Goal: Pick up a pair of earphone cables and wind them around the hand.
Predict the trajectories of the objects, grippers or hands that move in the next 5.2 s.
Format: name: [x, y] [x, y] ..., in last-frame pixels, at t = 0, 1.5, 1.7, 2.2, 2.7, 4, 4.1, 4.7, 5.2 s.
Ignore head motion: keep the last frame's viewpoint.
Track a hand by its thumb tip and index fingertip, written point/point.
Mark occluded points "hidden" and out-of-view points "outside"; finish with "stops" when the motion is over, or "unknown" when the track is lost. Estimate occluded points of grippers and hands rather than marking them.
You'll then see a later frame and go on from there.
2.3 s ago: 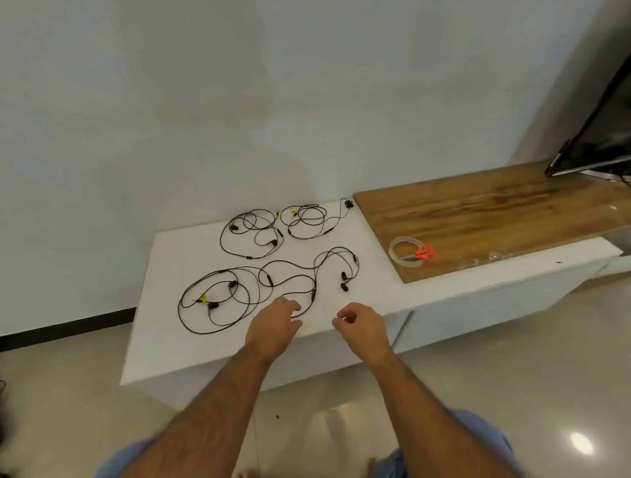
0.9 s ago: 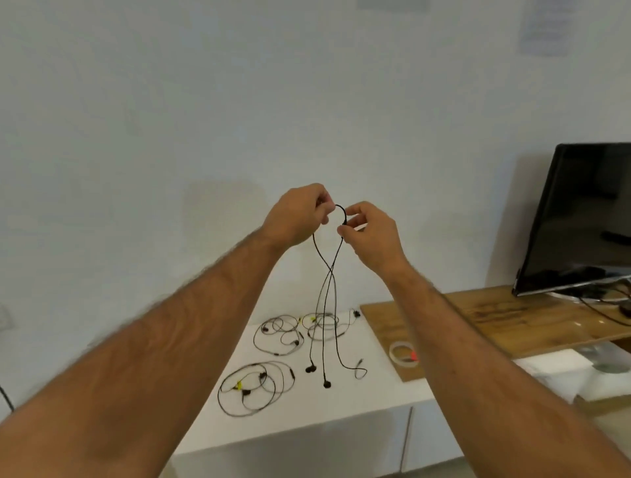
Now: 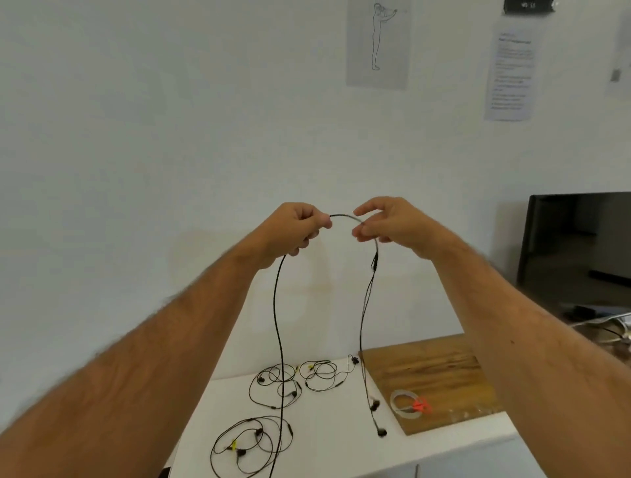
black wired earphones: [345, 217] [354, 283] [372, 286] [384, 240] [376, 286] [330, 297] [331, 297] [322, 322] [322, 322]
left hand: [326, 217]/[329, 230] [349, 246]/[342, 267] [341, 249]/[337, 273] [309, 248]/[313, 268] [333, 244]/[340, 267] [301, 274]/[350, 327] [302, 271]/[350, 325] [305, 227]/[340, 261] [323, 278]/[331, 298]
right hand: [359, 230]/[356, 220] [331, 269]/[327, 258] [339, 257]/[340, 261] [403, 248]/[399, 251] [338, 268]/[333, 261] [334, 279]/[332, 277] [334, 279]/[333, 276] [321, 340]/[311, 351] [331, 324]/[329, 332]

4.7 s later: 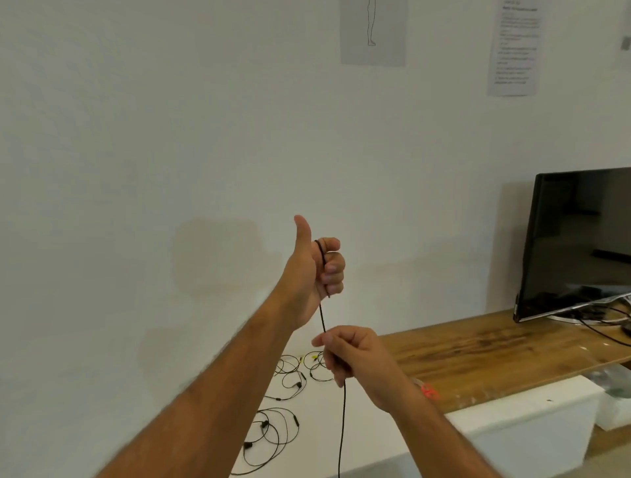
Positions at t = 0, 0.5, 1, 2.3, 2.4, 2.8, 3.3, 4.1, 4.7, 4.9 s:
black wired earphones: [322, 315] [322, 315] [337, 298] [371, 407] [365, 423] [377, 431] [349, 370] [382, 416] [349, 359] [346, 373]
left hand: [300, 215]/[339, 251] [322, 269]/[331, 290] [335, 269]/[340, 310] [380, 368]/[400, 412] [374, 372]/[394, 421] [379, 382]/[386, 429] [349, 334]/[374, 340] [386, 371]/[398, 421] [340, 317]/[374, 334] [346, 329]/[369, 351]
right hand: [321, 335]/[312, 346] [331, 318]/[330, 327] [347, 274]/[340, 267] [381, 399]/[377, 405] [380, 405]/[381, 398] [387, 402]/[386, 401] [359, 428]/[346, 424] [391, 400]/[390, 399] [364, 427]/[348, 410] [369, 435]/[360, 431]

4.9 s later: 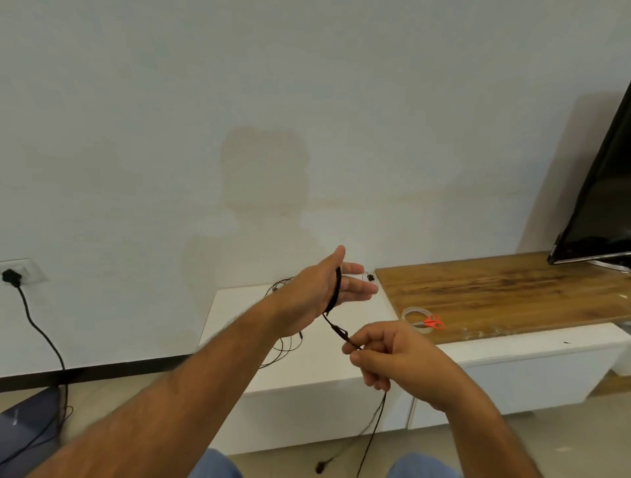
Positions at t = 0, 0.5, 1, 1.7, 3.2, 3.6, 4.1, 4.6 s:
black wired earphones: [335, 293] [362, 346] [358, 300] [340, 335] [335, 325] [339, 324] [335, 326] [315, 325]
left hand: [340, 248]/[366, 274] [371, 280]/[377, 354] [345, 243]/[391, 277] [351, 270]/[374, 347] [350, 303]/[324, 331] [355, 282]/[339, 324] [341, 279]/[335, 321] [313, 289]/[314, 315]
right hand: [352, 353]/[343, 349] [378, 329]/[381, 325] [357, 325]/[348, 343] [364, 335]/[360, 338] [346, 333]/[340, 327] [357, 320]/[353, 316] [346, 318]/[340, 313] [326, 326]/[322, 321]

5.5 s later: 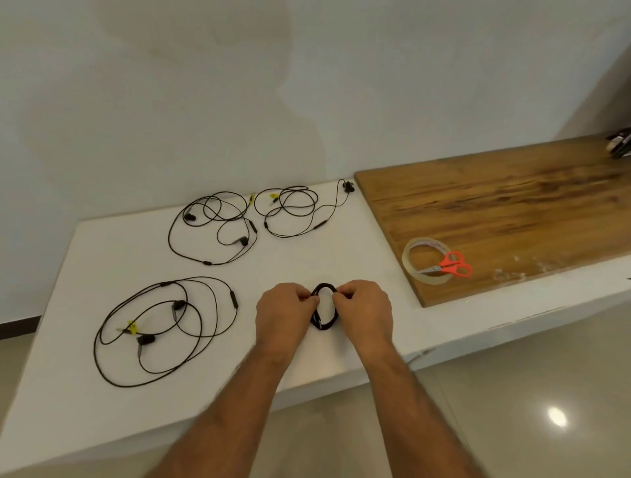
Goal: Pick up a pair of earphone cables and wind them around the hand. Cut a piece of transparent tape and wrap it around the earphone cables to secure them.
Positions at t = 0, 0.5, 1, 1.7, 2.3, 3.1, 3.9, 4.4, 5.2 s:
orange-handled scissors: [448, 266] [448, 266] [448, 266] [441, 266] [441, 268] [435, 275] [415, 278] [424, 272] [428, 270]
roll of transparent tape: [428, 260] [428, 260] [428, 260] [428, 260] [428, 260] [433, 262] [422, 272] [429, 266] [427, 272]
left hand: [316, 295]/[317, 302] [319, 292]/[317, 301] [327, 283]/[327, 290] [424, 287]/[413, 279] [420, 280]/[407, 262] [417, 279]/[419, 277] [402, 282]/[403, 277] [401, 276]/[403, 267] [399, 277]/[398, 282]
right hand: [339, 296]/[333, 303] [374, 291]/[369, 308] [401, 282]/[391, 275] [449, 266]/[436, 258] [445, 272]/[434, 263] [439, 289]/[453, 289] [408, 284]/[415, 297] [417, 278]/[422, 288] [420, 279]/[427, 292]

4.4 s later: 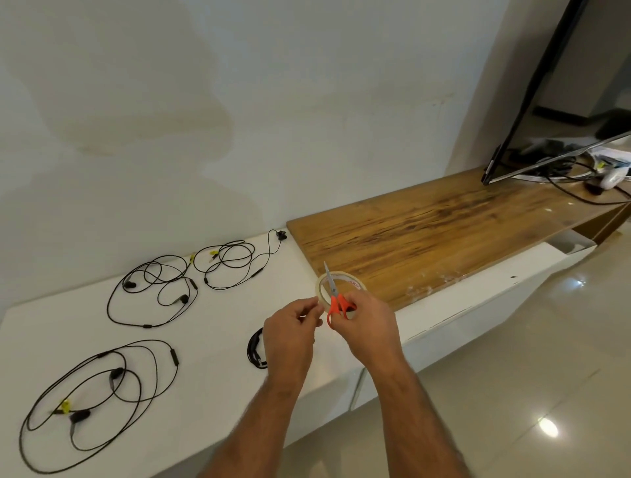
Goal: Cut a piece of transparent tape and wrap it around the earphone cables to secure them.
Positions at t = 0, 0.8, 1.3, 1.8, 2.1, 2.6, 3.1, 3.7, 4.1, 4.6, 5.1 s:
orange-handled scissors: [336, 299] [338, 296] [357, 305] [361, 299] [359, 297] [358, 299] [377, 293] [359, 324] [354, 347] [345, 338] [347, 335]
roll of transparent tape: [340, 293] [339, 298] [355, 293] [362, 293] [361, 293] [358, 294] stops
left hand: [318, 305]/[319, 297] [318, 307]/[317, 311] [324, 306]/[321, 311] [318, 312]/[315, 318] [314, 313]/[309, 321] [314, 320]/[310, 329] [317, 319]/[315, 332] [314, 322]/[313, 334] [315, 322]/[314, 327] [316, 322]/[313, 325] [313, 326]/[314, 332]
right hand: [329, 305]/[335, 313] [332, 305]/[339, 315] [355, 310]/[357, 315] [356, 305]/[362, 310] [354, 309]/[361, 310] [353, 309]/[360, 306] [370, 306]/[371, 312] [360, 336]/[353, 327] [347, 342]/[339, 362] [337, 330]/[332, 349] [339, 339]/[335, 346]

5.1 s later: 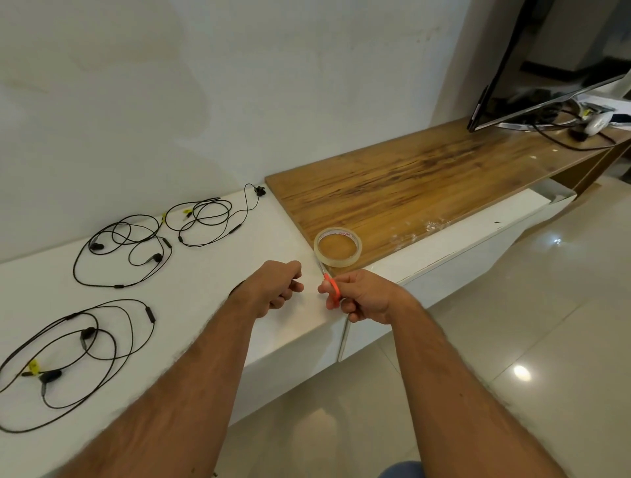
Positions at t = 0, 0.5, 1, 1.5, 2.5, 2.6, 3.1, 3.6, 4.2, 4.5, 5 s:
orange-handled scissors: [329, 282] [330, 278] [331, 274] [334, 273] [336, 274] [337, 272] [344, 258] [340, 249] [337, 247] [323, 250] [323, 250]
piece of transparent tape: hidden [312, 261] [314, 260] [313, 260] [319, 263] [319, 263] [319, 263] [318, 262] [316, 264] [298, 266] [251, 288]
left hand: [294, 275]/[295, 281] [296, 262]/[293, 269] [299, 251]/[295, 253] [296, 252]/[294, 254] [304, 260]/[310, 260] [304, 261]/[310, 261] [306, 262]/[313, 261] [310, 261]/[313, 262] [305, 261]/[312, 261] [292, 263]/[299, 266] [241, 289]/[252, 294]
right hand: [321, 285]/[318, 294] [324, 286]/[323, 291] [327, 282]/[329, 287] [331, 280]/[334, 287] [333, 289]/[347, 282] [336, 289]/[350, 278] [355, 260]/[352, 247] [349, 246]/[344, 240] [346, 246]/[338, 236] [309, 230]/[310, 237] [257, 276]/[258, 279]

